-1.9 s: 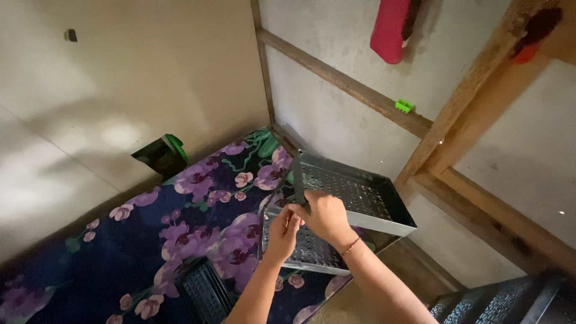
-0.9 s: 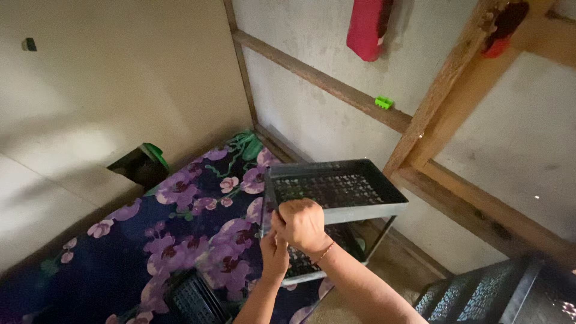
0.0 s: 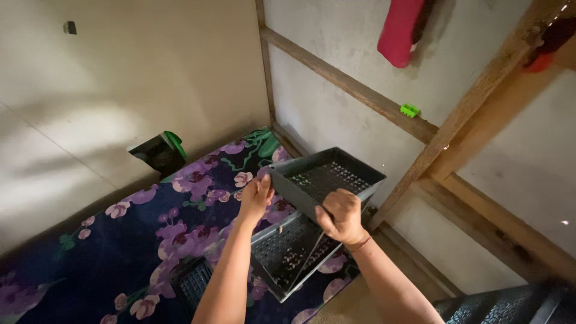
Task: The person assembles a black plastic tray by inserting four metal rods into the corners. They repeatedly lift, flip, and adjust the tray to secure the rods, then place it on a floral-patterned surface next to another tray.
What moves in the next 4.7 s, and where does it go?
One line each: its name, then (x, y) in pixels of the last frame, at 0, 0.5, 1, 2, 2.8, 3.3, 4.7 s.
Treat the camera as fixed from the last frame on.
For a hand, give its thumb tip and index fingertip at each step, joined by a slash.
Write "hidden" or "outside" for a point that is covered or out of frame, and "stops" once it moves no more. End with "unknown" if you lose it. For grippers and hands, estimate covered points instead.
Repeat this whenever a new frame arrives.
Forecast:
black perforated plastic tray: (328, 181) (321, 186) (332, 185) (317, 181) (316, 185) (352, 205) (324, 201)
black perforated plastic tray: (292, 251) (299, 257) (312, 259) (289, 256) (309, 256) (324, 265) (307, 245)
thin metal rod: hidden hidden hidden (328, 270) (362, 256) (399, 256) hidden
thin metal rod: (306, 261) (329, 266) hidden hidden hidden hidden hidden
left hand: (269, 176)/(272, 188) (289, 203)/(290, 208) (304, 213)/(307, 211) (251, 178)/(248, 174) (255, 200)/(263, 207) (290, 216)/(296, 226) (265, 224)/(273, 238)
right hand: (317, 208)/(330, 214) (299, 201)/(315, 202) (297, 195)/(307, 200) (334, 207)/(344, 212) (323, 203)/(340, 200) (296, 218)/(309, 211) (279, 230)/(282, 227)

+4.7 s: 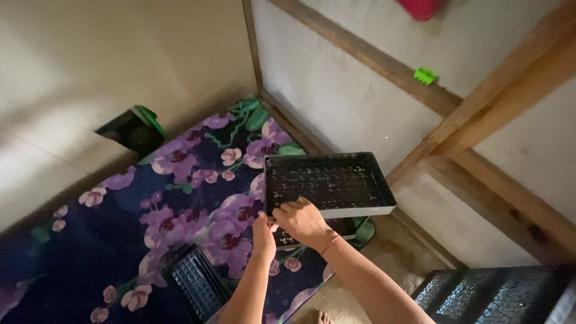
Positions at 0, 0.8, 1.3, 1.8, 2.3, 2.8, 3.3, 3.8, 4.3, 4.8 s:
black perforated plastic tray: (328, 184) (318, 210) (310, 225) (309, 232) (310, 234) (309, 240) (309, 239) (305, 242) (305, 240) (301, 230)
left hand: (262, 212)/(272, 226) (257, 228)/(277, 226) (263, 233)/(272, 241) (267, 237)/(268, 240) (267, 237)/(268, 234) (267, 210)/(268, 215) (265, 210)/(267, 216) (262, 212)/(263, 218) (265, 213)/(267, 215) (272, 218)/(277, 218)
right hand: (279, 222)/(282, 219) (275, 234)/(273, 231) (270, 250)/(271, 244) (344, 238)/(356, 239) (354, 241)/(361, 241) (360, 238)/(360, 242) (349, 213)/(352, 220) (348, 214)/(348, 216) (340, 213)/(350, 214) (282, 223)/(290, 221)

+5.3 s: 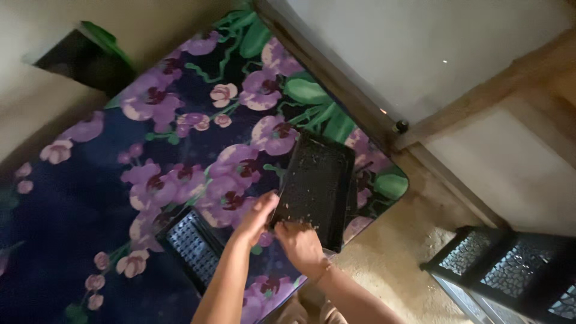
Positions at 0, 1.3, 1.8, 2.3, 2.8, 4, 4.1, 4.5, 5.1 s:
black perforated plastic tray: (313, 189) (212, 231) (206, 236) (208, 239) (202, 244) stops
black perforated plastic tray: (352, 196) (352, 196) (352, 196) (352, 196) (352, 196) (325, 221) (325, 216) (328, 207) (339, 200)
thin metal rod: hidden (283, 205) (283, 205) (283, 205) (283, 205) (261, 186) (260, 182) (278, 177) (311, 174)
thin metal rod: hidden (287, 151) (287, 151) (287, 151) (287, 151) (260, 136) (257, 127) (269, 126) (287, 140)
thin metal rod: (367, 205) (367, 205) (367, 205) (367, 205) (367, 205) (416, 186) (415, 181) (409, 164) (405, 185)
thin metal rod: (364, 167) (364, 167) (364, 167) (364, 167) (364, 167) (379, 156) (378, 151) (373, 143) (367, 136)
left hand: (272, 199)/(279, 195) (200, 267)/(192, 258) (196, 277)/(190, 261) (201, 277)/(180, 267) (280, 218)/(270, 202) (268, 216)/(271, 217) (267, 213)/(270, 215) (285, 208)/(284, 211) (314, 217)/(304, 199)
right hand: (281, 237)/(281, 233) (249, 245)/(250, 229) (241, 250)/(241, 232) (284, 239)/(290, 230) (368, 218)/(389, 217) (413, 181)/(408, 190) (413, 175)/(407, 183) (358, 198)/(375, 184) (303, 196)/(300, 199)

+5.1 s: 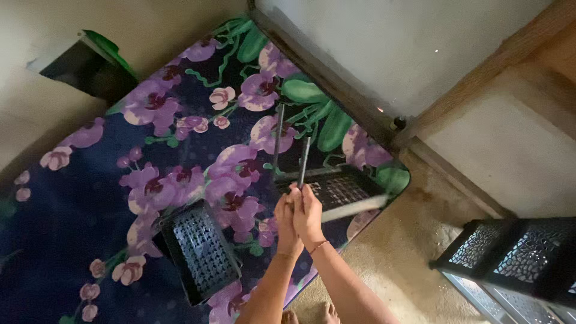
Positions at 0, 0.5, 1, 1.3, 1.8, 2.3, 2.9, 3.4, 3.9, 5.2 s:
black perforated plastic tray: (333, 193) (333, 182) (330, 181) (328, 185) (332, 185) (320, 197) stops
thin metal rod: (303, 167) (320, 156) (320, 161) (321, 167) (318, 174) (318, 169) (288, 175) (212, 217) (213, 234) (208, 241)
thin metal rod: (279, 137) (288, 133) (287, 136) (287, 139) (284, 142) (267, 186) (272, 183) stops
thin metal rod: (396, 171) (388, 143) (395, 159) (397, 168) (395, 164) (380, 208) (367, 203) stops
thin metal rod: (357, 128) (353, 125) (363, 130) (364, 136) (364, 131) (357, 161) stops
left hand: (308, 211)/(297, 193) (318, 204)/(314, 191) (313, 204)/(308, 186) (306, 211)/(306, 195) (303, 212)/(304, 203) (295, 221)/(289, 220) (286, 224)/(289, 221) (230, 255)/(224, 249) (229, 269)/(224, 258) (266, 223)/(261, 209)
right hand: (296, 189)/(294, 193) (309, 173)/(305, 181) (309, 176)/(304, 182) (311, 175)/(303, 192) (303, 175)/(301, 188) (314, 170)/(308, 183) (291, 194)/(285, 194) (231, 242)/(235, 235) (236, 258)/(234, 250) (286, 222)/(285, 217)

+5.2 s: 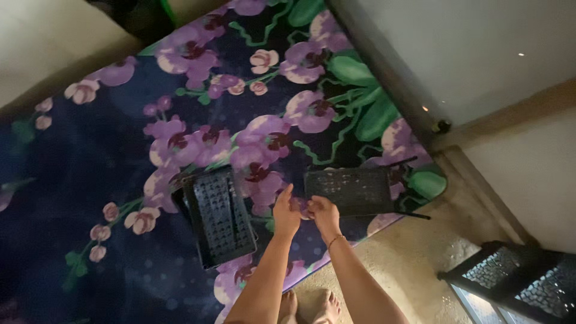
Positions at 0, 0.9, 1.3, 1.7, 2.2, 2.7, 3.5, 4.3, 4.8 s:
black perforated plastic tray: (350, 191) (355, 191) (355, 199) (368, 209) (375, 209) (376, 211) (369, 209) (343, 194) (338, 191)
thin metal rod: (306, 167) (312, 175) (349, 177) (366, 173) (369, 165) (379, 167) (365, 166) (369, 176) (338, 175)
thin metal rod: (411, 214) (411, 214) (438, 202) (429, 185) (431, 169) (422, 161) (417, 159) (414, 193) (401, 199)
thin metal rod: (402, 162) (402, 162) (413, 157) (403, 150) (391, 142) (369, 151) (364, 151) (383, 151) (379, 152)
left hand: (294, 201)/(291, 186) (306, 189)/(308, 171) (320, 193)/(319, 178) (336, 203)/(333, 197) (346, 204)/(345, 196) (346, 206)/(342, 200) (339, 202)/(339, 197) (300, 187)/(307, 177) (311, 192)/(310, 182)
right hand: (312, 204)/(311, 199) (312, 175)/(313, 167) (358, 179)/(353, 176) (349, 187)/(343, 189) (354, 182)/(346, 186) (368, 175)/(354, 185) (353, 177)/(344, 183) (354, 190)/(345, 189) (330, 199)/(327, 194)

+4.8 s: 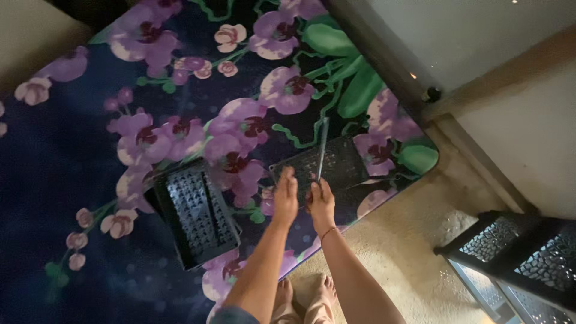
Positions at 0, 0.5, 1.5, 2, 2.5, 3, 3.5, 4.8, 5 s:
black perforated plastic tray: (320, 172) (320, 172) (320, 172) (320, 172) (312, 193) (320, 209) (311, 221) (326, 229) (333, 241)
thin metal rod: (320, 159) (248, 187) (213, 215) stops
thin metal rod: (385, 180) (385, 180) (385, 180) (387, 197) (379, 220) (447, 297) (445, 257) (545, 311) (538, 299)
thin metal rod: (357, 129) (357, 129) (357, 129) (357, 129) (373, 155) (432, 160) (427, 157) (469, 170) (462, 176)
left hand: (293, 180)/(291, 170) (256, 218)/(257, 210) (262, 213)/(257, 206) (312, 211)/(309, 201) (341, 227)/(332, 203) (352, 246)/(345, 236) (382, 265)/(370, 251) (392, 273)/(387, 247) (394, 274)/(380, 270)
right hand: (314, 185)/(311, 180) (262, 216)/(260, 208) (332, 209)/(331, 207) (371, 189)/(379, 182) (352, 175)/(362, 179) (410, 190)/(401, 197) (376, 214)/(363, 218) (417, 224)/(392, 215) (412, 216)/(391, 216)

